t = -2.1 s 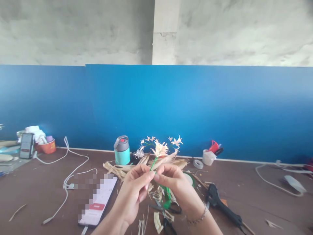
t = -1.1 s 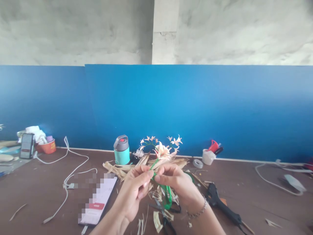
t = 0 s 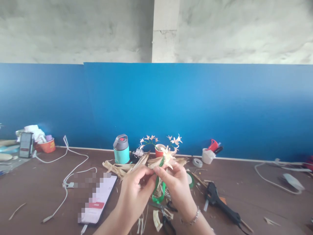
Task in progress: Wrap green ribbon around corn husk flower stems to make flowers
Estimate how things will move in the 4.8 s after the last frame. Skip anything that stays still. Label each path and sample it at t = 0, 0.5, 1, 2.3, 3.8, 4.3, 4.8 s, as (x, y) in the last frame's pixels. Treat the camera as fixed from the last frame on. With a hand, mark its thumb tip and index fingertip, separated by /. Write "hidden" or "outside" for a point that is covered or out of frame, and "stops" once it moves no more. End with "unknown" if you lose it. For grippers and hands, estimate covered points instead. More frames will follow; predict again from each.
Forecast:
corn husk flower sprig with green stem: (166, 160) (166, 158) (160, 154) (163, 158) (164, 157) (168, 158) (168, 156)
green ribbon: (160, 192) (166, 193) (163, 190) (162, 193) (166, 193) (161, 191) (164, 193)
left hand: (155, 175)/(155, 182) (160, 180)/(155, 187) (156, 176)/(156, 184) (158, 180)/(154, 188) (160, 181)/(154, 188) (158, 179)/(153, 189) (162, 181)/(152, 188)
right hand: (155, 166)/(162, 174) (157, 172)/(160, 177) (155, 167)/(156, 170) (155, 170)/(159, 178) (157, 168)/(162, 176) (155, 166)/(160, 174) (156, 166)/(159, 174)

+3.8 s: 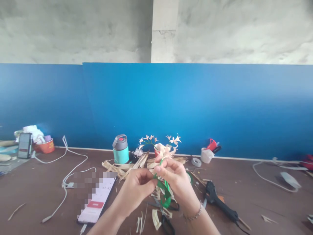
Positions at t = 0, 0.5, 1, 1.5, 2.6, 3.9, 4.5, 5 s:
corn husk flower sprig with green stem: (163, 156) (166, 157) (166, 155) (168, 155) (160, 152) (161, 152) (149, 145) (139, 141)
green ribbon: (164, 192) (159, 190) (162, 192) (160, 189) (162, 190) (163, 190) (161, 190) (148, 176)
left hand: (158, 180)/(152, 187) (156, 178)/(152, 188) (161, 180)/(151, 187) (154, 179)/(151, 178) (151, 169)/(144, 175) (154, 170)/(155, 176) (147, 164)/(143, 173) (135, 157)/(133, 162)
right hand: (156, 168)/(160, 175) (154, 165)/(159, 173) (154, 165)/(157, 173) (156, 164)/(160, 173) (153, 171)/(155, 175) (156, 164)/(156, 169) (150, 173)/(154, 178) (151, 172)/(150, 183)

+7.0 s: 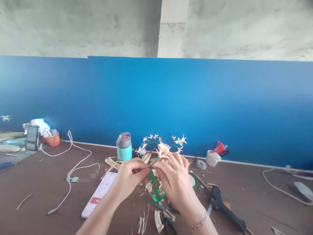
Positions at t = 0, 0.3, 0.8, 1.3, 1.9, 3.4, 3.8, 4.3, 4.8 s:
corn husk flower sprig with green stem: (161, 153) (161, 153) (150, 145) (151, 146) (162, 156) (157, 148) (171, 161) (169, 157) (171, 159)
green ribbon: (155, 186) (155, 187) (157, 188) (153, 171) (162, 195) (168, 194) (164, 195) (161, 190) (163, 193)
left hand: (149, 169)/(152, 172) (150, 169)/(150, 173) (147, 162)/(144, 168) (149, 164)/(144, 171) (155, 181)/(151, 179) (151, 167)/(148, 176) (158, 178)/(152, 183) (153, 174)/(155, 183) (156, 179)/(152, 186)
right hand: (161, 166)/(153, 168) (160, 167)/(155, 169) (153, 167)/(152, 167) (154, 168)/(155, 173) (158, 176)/(157, 174) (155, 170)/(155, 172) (157, 175)/(159, 174) (155, 168)/(157, 173) (156, 176)/(159, 177)

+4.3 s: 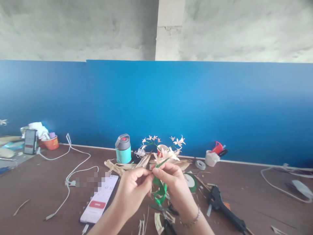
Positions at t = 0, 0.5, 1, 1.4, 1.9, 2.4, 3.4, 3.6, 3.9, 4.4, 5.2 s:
corn husk flower sprig with green stem: (167, 157) (169, 160) (156, 149) (152, 147) (169, 159) (171, 163) (158, 152) (158, 151) (162, 155) stops
green ribbon: (160, 191) (162, 194) (162, 190) (161, 190) (163, 194) (167, 194) (165, 191) (165, 190) (169, 193) (165, 190) (162, 193)
left hand: (152, 175)/(154, 185) (155, 180)/(152, 187) (151, 171)/(152, 178) (148, 167)/(151, 175) (157, 177)/(153, 182) (161, 176)/(162, 185) (149, 167)/(150, 174) (149, 167)/(148, 177) (152, 169)/(152, 177) (152, 170)/(152, 179) (153, 174)/(155, 183)
right hand: (154, 169)/(156, 174) (155, 177)/(158, 177) (155, 165)/(153, 171) (153, 172)/(157, 178) (159, 174)/(157, 172) (158, 175)/(160, 172) (155, 170)/(157, 175) (154, 170)/(157, 174) (155, 169)/(156, 172) (156, 172)/(157, 175) (155, 167)/(156, 172)

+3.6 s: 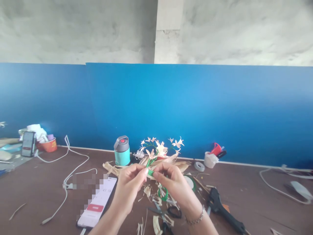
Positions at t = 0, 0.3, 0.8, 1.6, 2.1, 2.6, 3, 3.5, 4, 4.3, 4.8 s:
corn husk flower sprig with green stem: (156, 153) (160, 156) (162, 158) (161, 157) (157, 153) (159, 156) (163, 157) (162, 158) (157, 152) (153, 149) (157, 151)
left hand: (147, 169)/(146, 179) (150, 170)/(150, 178) (150, 171)/(150, 181) (151, 175)/(153, 185) (152, 172)/(150, 184) (151, 175)/(147, 187) (156, 179)/(152, 185) (149, 178)/(153, 183) (151, 173)/(150, 188) (149, 172)/(152, 178) (152, 172)/(155, 179)
right hand: (152, 172)/(154, 176) (153, 171)/(153, 174) (154, 174)/(154, 177) (153, 169)/(154, 174) (157, 167)/(157, 170) (155, 174)/(156, 173) (156, 176)/(156, 176) (152, 168)/(153, 173) (155, 166)/(153, 174) (154, 171)/(157, 173) (153, 174)/(157, 175)

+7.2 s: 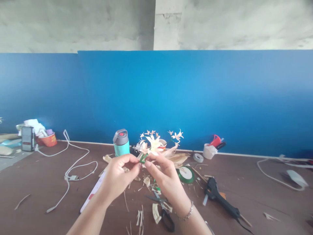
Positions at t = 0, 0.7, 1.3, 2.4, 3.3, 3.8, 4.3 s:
corn husk flower sprig with green stem: (151, 147) (152, 146) (163, 153) (171, 150) (163, 148) (159, 144) (172, 151)
green ribbon: (157, 188) (145, 165) (161, 185) (161, 183) (167, 187) (164, 182) (168, 187)
left hand: (139, 164)/(139, 168) (141, 164)/(139, 167) (153, 172)/(148, 177) (161, 173)/(162, 176) (157, 161)/(154, 169) (156, 159)/(152, 167) (165, 169)/(160, 183)
right hand: (146, 163)/(144, 160) (149, 164)/(148, 167) (150, 165)/(151, 169) (158, 161)/(161, 166) (157, 168)/(157, 167) (156, 166)/(154, 166) (163, 165)/(164, 170)

